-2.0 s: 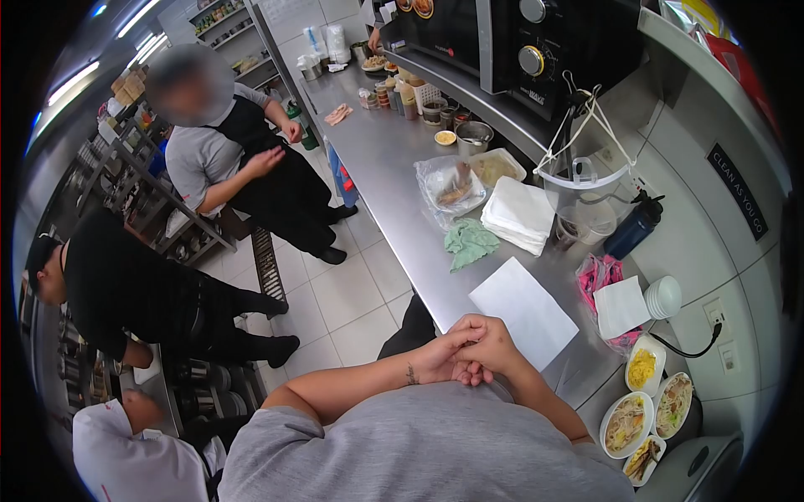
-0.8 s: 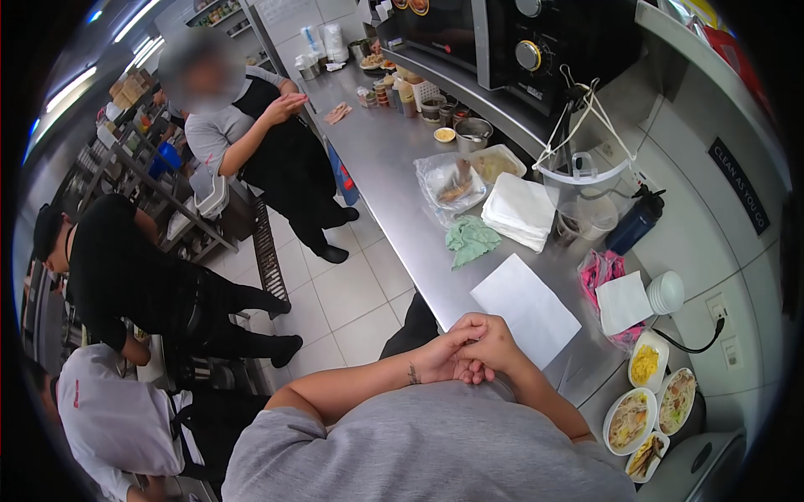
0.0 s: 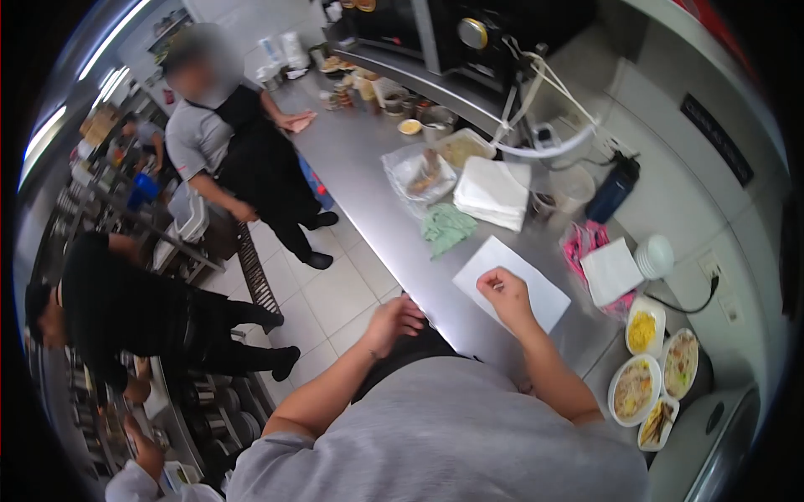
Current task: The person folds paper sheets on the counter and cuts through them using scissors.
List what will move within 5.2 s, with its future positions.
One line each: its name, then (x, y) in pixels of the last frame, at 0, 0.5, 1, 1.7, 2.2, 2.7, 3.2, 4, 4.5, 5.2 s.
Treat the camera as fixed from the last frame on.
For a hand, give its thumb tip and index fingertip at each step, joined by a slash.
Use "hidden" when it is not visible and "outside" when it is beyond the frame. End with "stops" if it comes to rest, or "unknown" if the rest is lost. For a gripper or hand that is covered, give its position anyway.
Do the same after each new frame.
left hand: (404, 296)/(415, 310) (404, 352)/(389, 328) (410, 331)/(396, 305) (400, 323)/(385, 302) (393, 318)/(376, 296) (397, 317)/(379, 297) (400, 329)/(376, 309) (380, 319)/(375, 324) (417, 342)/(421, 346) (408, 334)/(408, 315)
right hand: (479, 288)/(480, 282) (489, 286)/(492, 269) (587, 263)/(600, 252) (599, 270)/(602, 275) (605, 273)/(604, 272) (593, 261)/(598, 255) (422, 326)/(414, 314) (426, 325)/(420, 321) stops

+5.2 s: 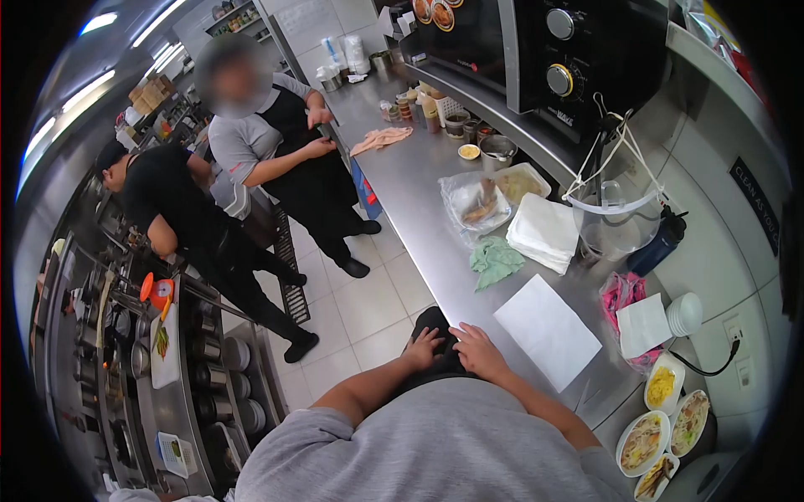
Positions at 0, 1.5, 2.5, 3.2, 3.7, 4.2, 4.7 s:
left hand: (439, 359)/(442, 340) (474, 316)/(495, 322) (493, 349)/(498, 301) (491, 330)/(497, 294) (494, 333)/(502, 303) (350, 256)/(371, 257) (393, 287)/(405, 297)
right hand: (460, 355)/(458, 350) (505, 346)/(506, 338) (520, 339)/(520, 334) (518, 337)/(520, 334) (513, 339)/(517, 337) (506, 337)/(507, 335) (479, 348)/(481, 345)

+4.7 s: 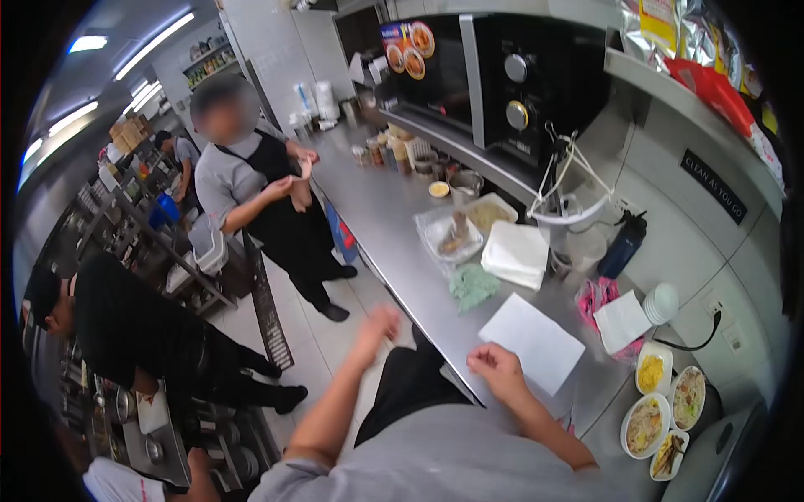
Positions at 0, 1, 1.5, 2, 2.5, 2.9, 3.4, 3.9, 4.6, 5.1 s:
white paper sheet: (622, 321) (622, 321) (622, 321) (622, 321) (620, 316) (600, 323) (529, 384) (517, 399) (538, 346) (532, 338)
left hand: (385, 313)/(396, 321) (338, 431)/(329, 436) (423, 413)/(420, 414) (379, 444)/(373, 447) (413, 427)/(407, 426) (455, 403)/(453, 393) (530, 403)/(522, 365) (483, 386)/(482, 379) (507, 312)/(513, 301) (505, 304)/(510, 294)
right hand: (470, 358)/(472, 356) (442, 380)/(444, 379) (597, 322)/(606, 315) (608, 326)/(613, 326) (614, 323)/(613, 326) (604, 325)/(599, 325) (537, 379)/(529, 381) (564, 376)/(537, 374) (567, 371)/(575, 365) (564, 370)/(583, 366)

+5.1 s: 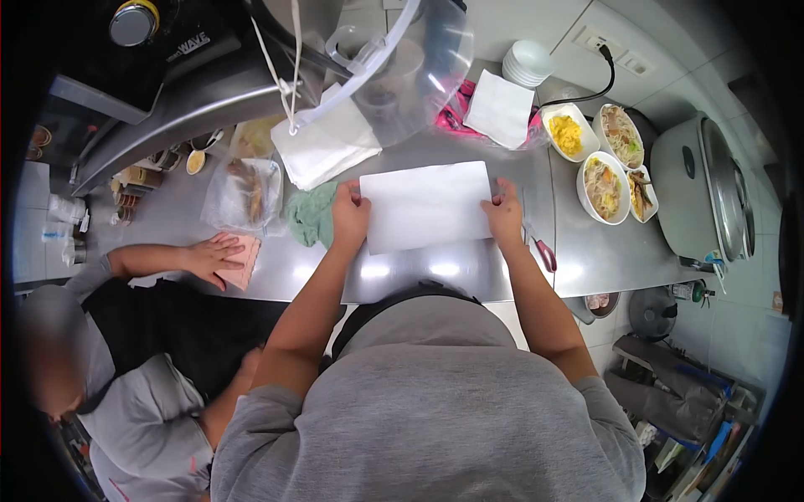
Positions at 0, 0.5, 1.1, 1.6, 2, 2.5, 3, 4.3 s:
white paper sheet: (499, 109) (499, 109) (499, 109) (498, 100) (497, 108) (558, 162) (517, 210) (449, 209)
left hand: (364, 200)/(358, 185) (370, 206)/(354, 183) (353, 362)/(349, 348) (312, 394)/(313, 391) (343, 375)/(353, 362) (491, 228)/(481, 190) (518, 226)/(489, 184) (387, 193)/(379, 198)
right hand: (485, 204)/(499, 182) (471, 216)/(474, 197) (543, 201)/(543, 184) (485, 123)/(487, 120) (504, 110)/(503, 109) (571, 152)/(565, 153) (508, 203)/(499, 207) (489, 198)/(496, 180)

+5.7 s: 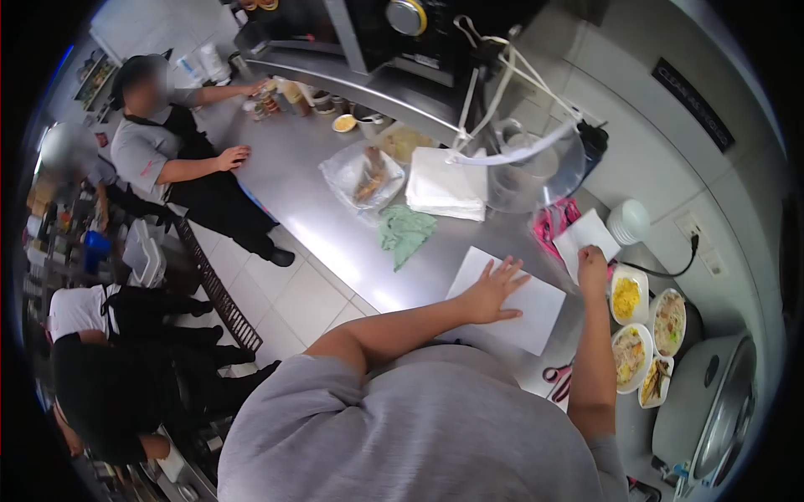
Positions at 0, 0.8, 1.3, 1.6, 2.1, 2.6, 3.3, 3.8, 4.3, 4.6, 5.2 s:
white paper sheet: (585, 242) (508, 308) (501, 324) (506, 346) (497, 334) (500, 295) (503, 303) stops
left hand: (517, 316)/(525, 274) (501, 298)/(511, 280) (502, 323)/(506, 295) (484, 328)/(494, 306) (481, 336)/(493, 312) (464, 269)/(465, 252) (479, 267)/(473, 263) (477, 268)/(468, 264) (476, 264)/(468, 247) (494, 294)/(503, 271) (525, 313)/(528, 278)
right hand: (581, 252)/(582, 251) (517, 298)/(510, 301) (510, 320)/(505, 322) (550, 331)/(541, 331) (503, 358)/(515, 340) (542, 306)/(547, 296) (547, 309)/(549, 322) (547, 308)/(551, 321) (551, 310)/(561, 313) (499, 293)/(510, 272) (520, 308)/(546, 286)

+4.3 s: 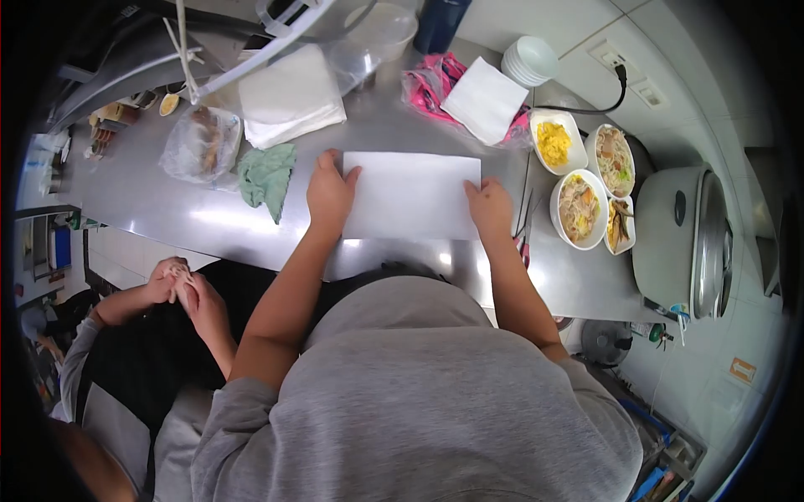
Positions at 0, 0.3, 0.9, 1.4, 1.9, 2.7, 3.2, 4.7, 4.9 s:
white paper sheet: (484, 100) (484, 100) (484, 100) (484, 100) (484, 100) (481, 96) (427, 168) (410, 194) (408, 193)
left hand: (355, 173)/(338, 158) (394, 194)/(392, 165) (438, 202)/(425, 160) (400, 190)/(379, 152) (388, 183)/(366, 148) (388, 184)/(367, 147) (430, 173)/(431, 157) (357, 175)/(344, 172) (356, 172)/(340, 154)
right hand: (469, 185)/(483, 185) (397, 192)/(400, 164) (431, 196)/(451, 161) (415, 193)/(428, 159) (457, 150)/(469, 128) (479, 112)/(479, 112) (434, 161)/(431, 163) (464, 172)/(480, 154) (462, 170)/(476, 146)

